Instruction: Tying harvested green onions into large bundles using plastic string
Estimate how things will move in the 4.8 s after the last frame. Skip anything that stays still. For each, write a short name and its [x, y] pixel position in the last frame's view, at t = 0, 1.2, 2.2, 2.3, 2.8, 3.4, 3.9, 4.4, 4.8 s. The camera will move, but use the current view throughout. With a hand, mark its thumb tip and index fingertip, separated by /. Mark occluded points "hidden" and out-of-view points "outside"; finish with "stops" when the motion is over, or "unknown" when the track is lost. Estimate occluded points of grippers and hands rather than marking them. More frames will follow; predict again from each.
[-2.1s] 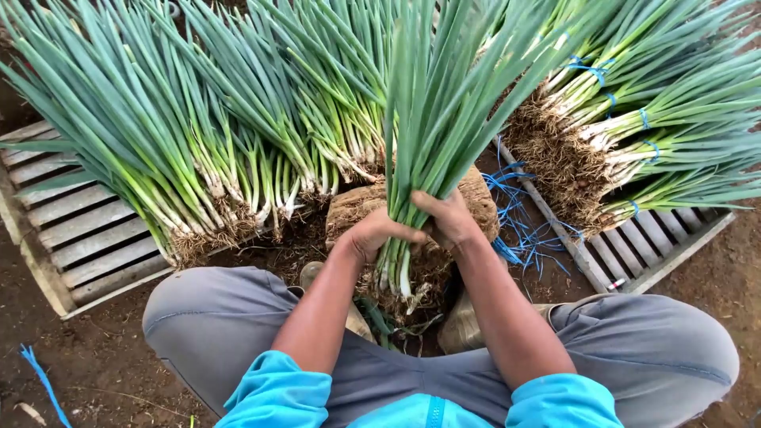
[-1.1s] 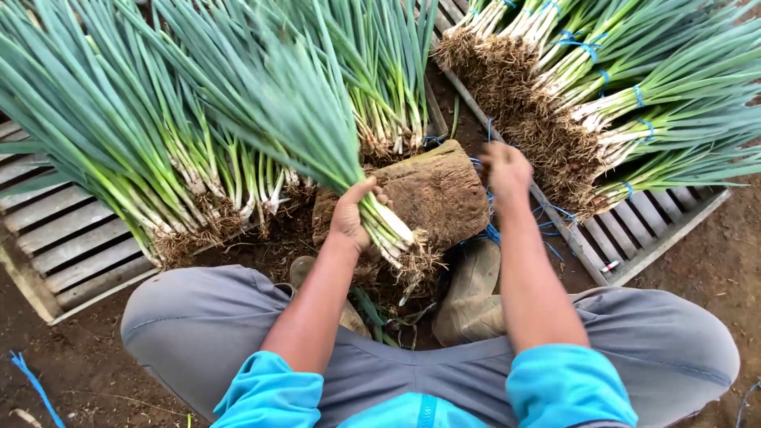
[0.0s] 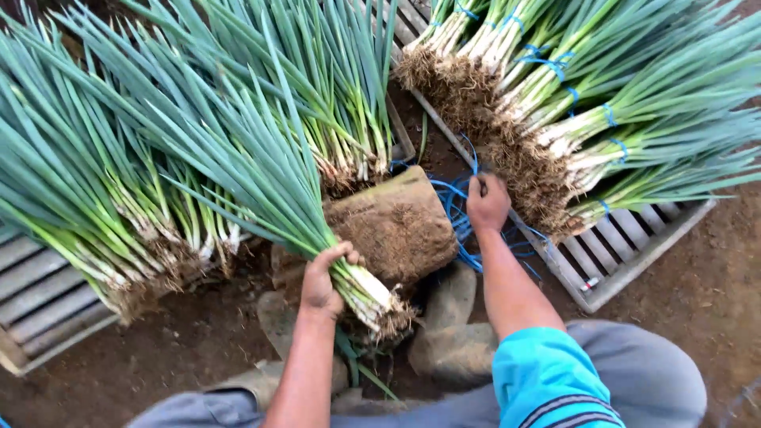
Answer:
bunch of green onions: [285, 208] [332, 191] [335, 200] [340, 199] [353, 199] [358, 201] stops
blue plastic string: [476, 169] [428, 289] [379, 265] [384, 267] [366, 261] [365, 259] [368, 257] [373, 256] [375, 250]
left hand: [342, 243]/[339, 246] [381, 237]/[374, 237] [349, 224]/[336, 243] [348, 230]/[346, 250] [354, 265]/[347, 256] [352, 249]/[349, 249] [360, 263]/[358, 258] [363, 265]/[370, 260] [371, 261]/[371, 250]
right hand: [474, 180]/[476, 179] [382, 251]/[381, 245] [362, 259]/[367, 260] [363, 258]/[366, 256] [377, 261]/[384, 259] [375, 269]/[385, 264] [377, 265]/[386, 259] [372, 259]/[378, 251] [369, 260]/[370, 253]

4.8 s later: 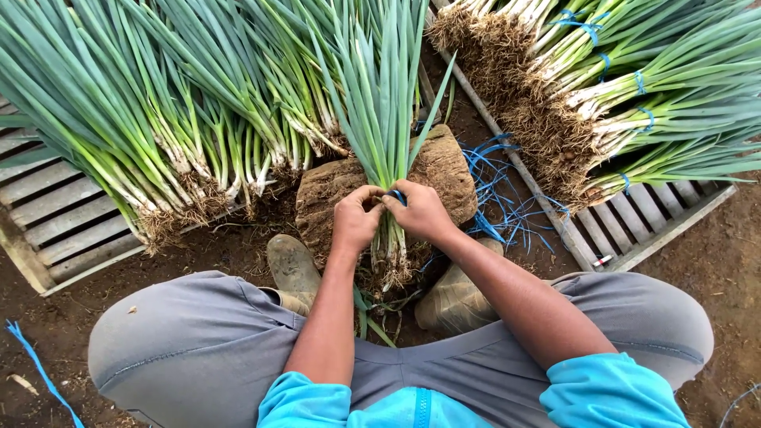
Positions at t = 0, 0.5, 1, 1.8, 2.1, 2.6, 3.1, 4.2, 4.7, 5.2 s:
blue plastic string: [394, 195] [385, 195] [383, 196] [381, 196] [385, 197] [384, 197] [374, 198] [386, 207] stops
left hand: [388, 206]/[389, 195] [386, 202]/[385, 193] [390, 202]/[393, 202] [392, 204]/[394, 200] [392, 202]/[391, 200] [389, 202]/[390, 197] [382, 201]/[385, 197] [374, 202]/[373, 203] [373, 207]/[373, 208] [370, 211]/[370, 212]
right hand: [387, 202]/[388, 198] [388, 196]/[384, 195] [379, 203]/[380, 202] [404, 223]/[408, 219] [400, 242]/[405, 237] [393, 230]/[396, 226] [384, 221]/[382, 207] [403, 204]/[401, 206] [417, 198]/[414, 200] [420, 194]/[416, 198]

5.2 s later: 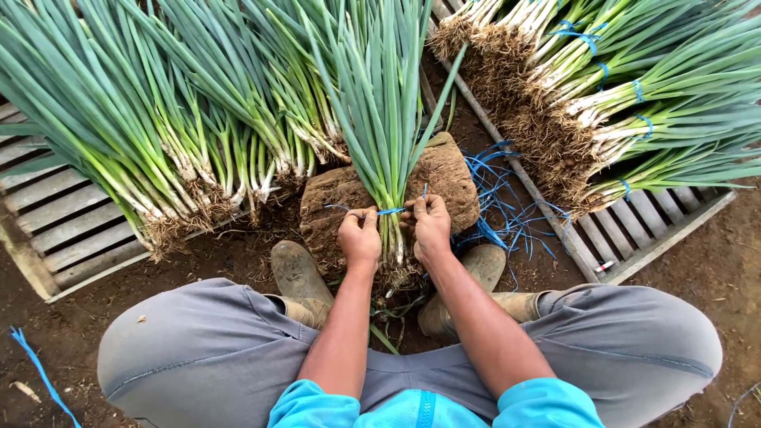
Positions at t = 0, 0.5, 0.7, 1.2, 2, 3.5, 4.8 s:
blue plastic string: [390, 212] [396, 211] [397, 206] [396, 203] [403, 202] [381, 211] [390, 210]
left hand: [373, 212]/[374, 214] [374, 211]/[376, 209] [375, 205]/[376, 207] [376, 204]/[378, 209] [391, 202]/[389, 205] [379, 212]/[379, 212] [388, 213]/[366, 209]
right hand: [424, 196]/[419, 199] [429, 193]/[426, 197] [434, 191]/[430, 195] [424, 195]/[426, 199] [410, 199]/[411, 192] [397, 206]/[404, 189] [400, 210]/[400, 209]

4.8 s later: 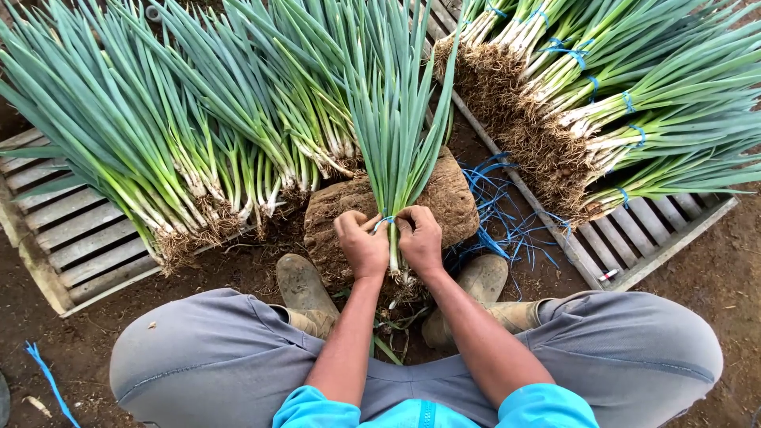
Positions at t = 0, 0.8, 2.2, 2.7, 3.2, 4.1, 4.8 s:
blue plastic string: [388, 220] [397, 217] [394, 208] [397, 206] [397, 204] hidden hidden
left hand: [386, 223]/[365, 219] [392, 216]/[391, 219] [399, 206]/[403, 203] [398, 209]/[401, 206] [403, 205]/[402, 205] [387, 201]/[389, 205] [397, 202]/[392, 213]
right hand: [398, 220]/[398, 219] [400, 213]/[399, 211] [396, 205]/[399, 203] [403, 207]/[401, 198] [412, 196]/[408, 200] [392, 211]/[393, 209] [392, 204]/[385, 197]

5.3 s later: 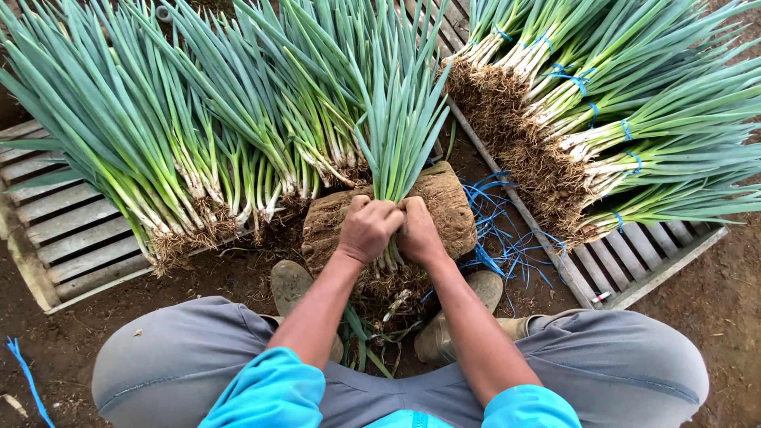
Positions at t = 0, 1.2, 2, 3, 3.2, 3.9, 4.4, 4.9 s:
right hand: [398, 216]/[396, 209] [398, 212]/[399, 212] [422, 206]/[420, 209] [417, 206]/[412, 213] [420, 205]/[414, 212] [405, 213]/[403, 215] [403, 207]/[404, 209] [398, 219]/[394, 214]

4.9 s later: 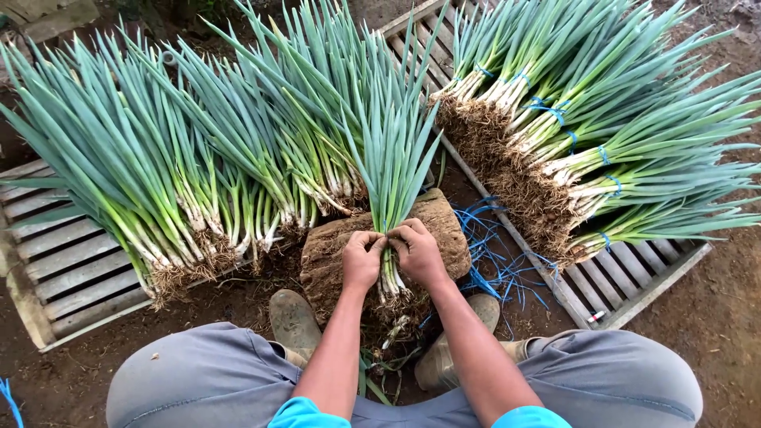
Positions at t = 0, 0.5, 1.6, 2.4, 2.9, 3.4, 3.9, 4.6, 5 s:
left hand: [387, 243]/[385, 241] [387, 239]/[386, 238] [388, 237]/[384, 235] [392, 244]/[391, 242] [385, 241]/[387, 238] [390, 235]/[389, 234] [372, 231]/[374, 230] [378, 235]/[374, 220] [378, 233]/[377, 228]

